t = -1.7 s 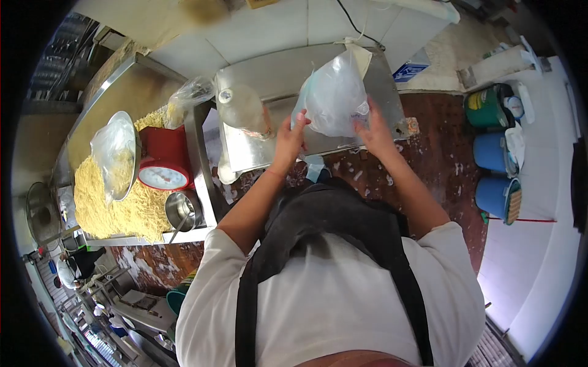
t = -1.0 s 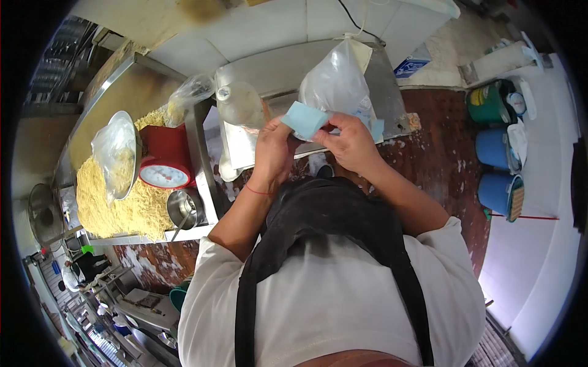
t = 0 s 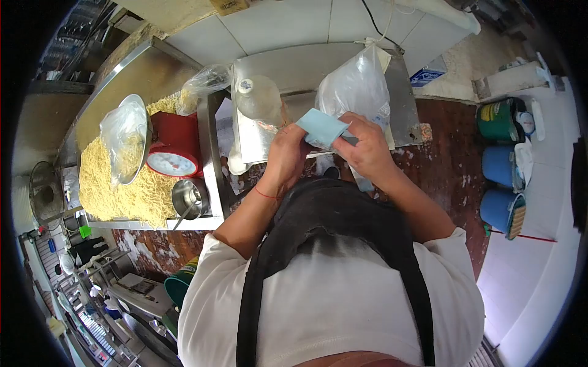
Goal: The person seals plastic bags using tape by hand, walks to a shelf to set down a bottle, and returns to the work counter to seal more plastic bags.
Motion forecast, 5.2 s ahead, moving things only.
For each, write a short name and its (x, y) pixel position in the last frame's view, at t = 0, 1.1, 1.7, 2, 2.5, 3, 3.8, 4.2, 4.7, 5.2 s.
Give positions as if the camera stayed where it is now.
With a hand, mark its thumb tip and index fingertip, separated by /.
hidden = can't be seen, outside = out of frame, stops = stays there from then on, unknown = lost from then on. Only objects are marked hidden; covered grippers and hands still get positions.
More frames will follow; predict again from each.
light blue label backing strip: (321, 128) (268, 145) (236, 171) (218, 156) (259, 148) (267, 157) (323, 130) (333, 127) (329, 129) (324, 141)
clear plastic bottle with orange label: (259, 99) (259, 99) (280, 120) (375, 170) (448, 111) (412, 80) stops
left hand: (304, 122)/(319, 120) (249, 137)/(257, 128) (212, 149)/(231, 140) (210, 122)/(225, 122) (250, 127)/(256, 126) (253, 135)/(260, 130) (324, 115)/(322, 110) (332, 115)/(328, 110) (317, 110)/(313, 105) (307, 125)/(307, 110)
right hand: (331, 138)/(334, 133) (298, 125)/(296, 94) (266, 135)/(267, 114) (395, 199)/(407, 160) (473, 93)/(479, 88) (425, 66)/(438, 64) (390, 207)/(394, 209) (393, 200)/(394, 202) stops

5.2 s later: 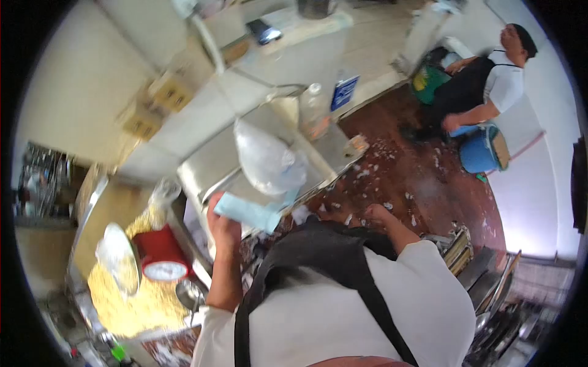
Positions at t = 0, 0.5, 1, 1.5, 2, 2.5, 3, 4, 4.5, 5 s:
light blue label backing strip: (248, 212) (254, 215) (241, 218) (256, 217) (258, 212) (253, 220) (255, 214) (218, 358) outside outside
clear plastic bottle with orange label: (314, 112) (314, 112) (314, 112) (314, 112) (314, 112) (314, 112) (314, 112) (247, 355) outside outside
left hand: (228, 208)/(225, 195) (236, 206)/(234, 202) (238, 203)/(240, 201) (241, 205)/(240, 201) (241, 207)/(239, 201) (241, 206)/(242, 201) (247, 208)/(244, 203) (210, 358)/(210, 354) outside (317, 364)/(321, 362)
right hand: (364, 216)/(366, 216) (367, 213)/(367, 212) (368, 215)/(368, 213) (364, 213)/(366, 212) (364, 213)/(367, 212) (364, 212)/(368, 213) (337, 135)/(343, 137) outside/(204, 357) outside outside

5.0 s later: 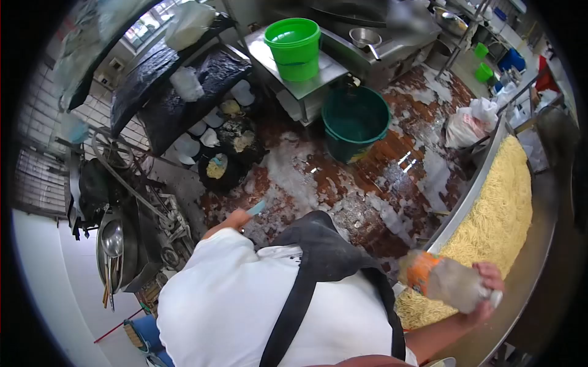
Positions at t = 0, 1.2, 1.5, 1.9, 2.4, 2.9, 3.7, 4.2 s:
light blue label backing strip: (256, 208) (410, 107) (416, 103) (433, 74) (493, 69) (489, 66) (503, 75) (506, 80)
clear plastic bottle with orange label: (447, 281) (521, 114) (510, 88) (509, 80) (526, 81) (539, 88) (546, 102) (546, 102)
left hand: (249, 221)/(245, 222) (410, 112)/(405, 114) (418, 107)/(413, 107) (434, 76)/(430, 77) (491, 69)/(488, 70) (490, 65)/(489, 66) (503, 75)/(501, 75) (505, 79)/(505, 79)
right hand: (483, 308)/(485, 280) (529, 112)/(528, 110) (511, 87)/(512, 84) (513, 77)/(513, 77) (531, 76)/(533, 79) (543, 77)/(545, 82) (535, 92)/(540, 92) (512, 88)/(513, 91)

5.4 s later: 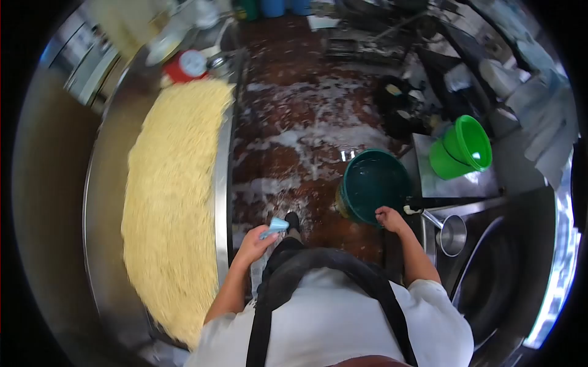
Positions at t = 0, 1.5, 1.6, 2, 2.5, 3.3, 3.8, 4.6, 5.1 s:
light blue label backing strip: (275, 228) (293, 23) (300, 21) (334, 23) (348, 19) (316, 9) (261, 14) (227, 10) outside
stack of clear plastic bags: (458, 77) (458, 77) (458, 77) (458, 77) (456, 82) (365, 26) outside (201, 15) (201, 15)
left hand: (275, 235)/(273, 234) (295, 26)/(294, 31) (301, 22)/(300, 26) (335, 22)/(331, 25) (350, 18)/(346, 22) (317, 9)/(316, 15) (255, 15)/(259, 18) (228, 10)/(230, 10) (215, 1)/(214, 2)
right hand: (377, 218)/(376, 215) (395, 119)/(397, 123) (403, 108)/(404, 115) (444, 64)/(453, 70) (467, 74)/(472, 76) (369, 19)/(370, 17) outside outside outside

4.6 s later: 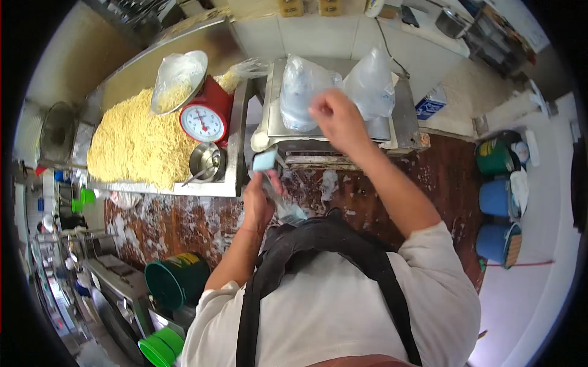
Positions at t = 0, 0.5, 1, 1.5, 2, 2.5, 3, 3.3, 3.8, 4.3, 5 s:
light blue label backing strip: (266, 165) (285, 135) (256, 102) (245, 98) (242, 95) (298, 62) (300, 60) (304, 62) (300, 53) (301, 50) (237, 7)
single clear plastic bag: hidden hidden hidden hidden (302, 82) (302, 82) (302, 82) (302, 82) (303, 81) (302, 76) (282, 36)
left hand: (257, 171)/(273, 173) (273, 127)/(289, 121) (255, 108)/(270, 108) (251, 101)/(267, 104) (248, 75)/(251, 77) (299, 66)/(299, 61) (296, 62)/(291, 61) (294, 62)/(291, 60) (287, 60)/(283, 62) (287, 58)/(282, 62) (233, 20)/(241, 17)
right hand: (307, 110)/(316, 96) (302, 159)/(303, 141) (268, 125)/(267, 116) (256, 127)/(256, 123) (307, 92)/(307, 91) (309, 88)/(311, 86) (310, 85)/(316, 85) (307, 85)/(314, 83) (310, 79)/(329, 72) (293, 94)/(323, 75) (326, 79)/(322, 87)

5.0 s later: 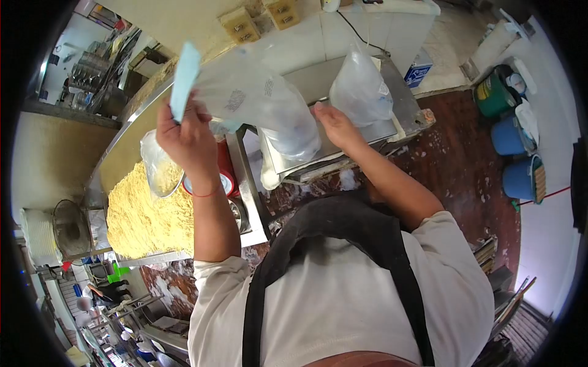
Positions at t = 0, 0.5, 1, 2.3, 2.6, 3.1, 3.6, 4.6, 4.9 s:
light blue label backing strip: (184, 83) (178, 106) (337, 95) (331, 100) (330, 105) (329, 100) (325, 90) (342, 152) (274, 109)
single clear plastic bag: (252, 95) (266, 109) (411, 143) (369, 85) (358, 88) (363, 92) (360, 105) (370, 94) (370, 94)
left hand: (188, 100)/(195, 93) (171, 121)/(189, 126) (333, 117)/(333, 123) (339, 102)/(340, 100) (340, 108)/(338, 107) (338, 113)/(331, 109) (339, 115)/(333, 110) (338, 141)/(334, 131) (280, 108)/(266, 100)
right hand: (315, 107)/(314, 115) (325, 96)/(319, 95) (363, 90)/(355, 81) (374, 89)/(369, 82) (363, 101)/(363, 91) (367, 101)/(368, 94) (371, 109)/(371, 102) (378, 136)/(383, 117) (337, 141)/(335, 120)

